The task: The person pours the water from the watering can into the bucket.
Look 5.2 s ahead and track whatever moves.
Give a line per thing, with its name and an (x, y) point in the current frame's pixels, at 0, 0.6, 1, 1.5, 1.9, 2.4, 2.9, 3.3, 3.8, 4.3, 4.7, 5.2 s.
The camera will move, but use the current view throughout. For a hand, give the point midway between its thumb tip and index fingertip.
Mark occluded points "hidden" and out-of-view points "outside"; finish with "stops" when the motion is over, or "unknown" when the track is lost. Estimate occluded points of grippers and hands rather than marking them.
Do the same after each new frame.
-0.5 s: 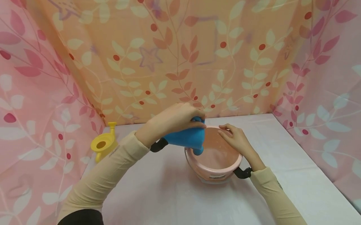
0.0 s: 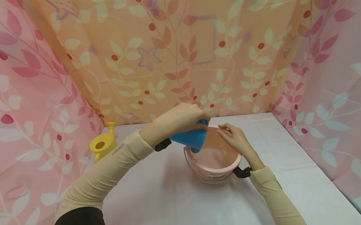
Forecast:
blue watering can: (188, 136) (192, 136) (192, 137) (179, 133) (172, 134) (166, 138) (163, 141) (161, 142) (161, 145) (160, 147) (158, 150) (152, 149)
left hand: (207, 130) (207, 132) (207, 131) (192, 125) (180, 125) (168, 129) (160, 130) (153, 135) (149, 143) (147, 145) (144, 148) (137, 149)

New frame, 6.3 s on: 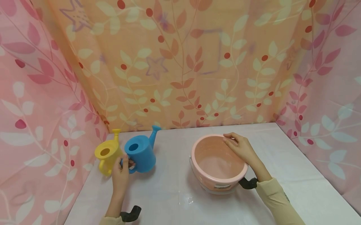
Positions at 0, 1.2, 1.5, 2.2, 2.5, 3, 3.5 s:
blue watering can: (140, 154) (134, 153) stops

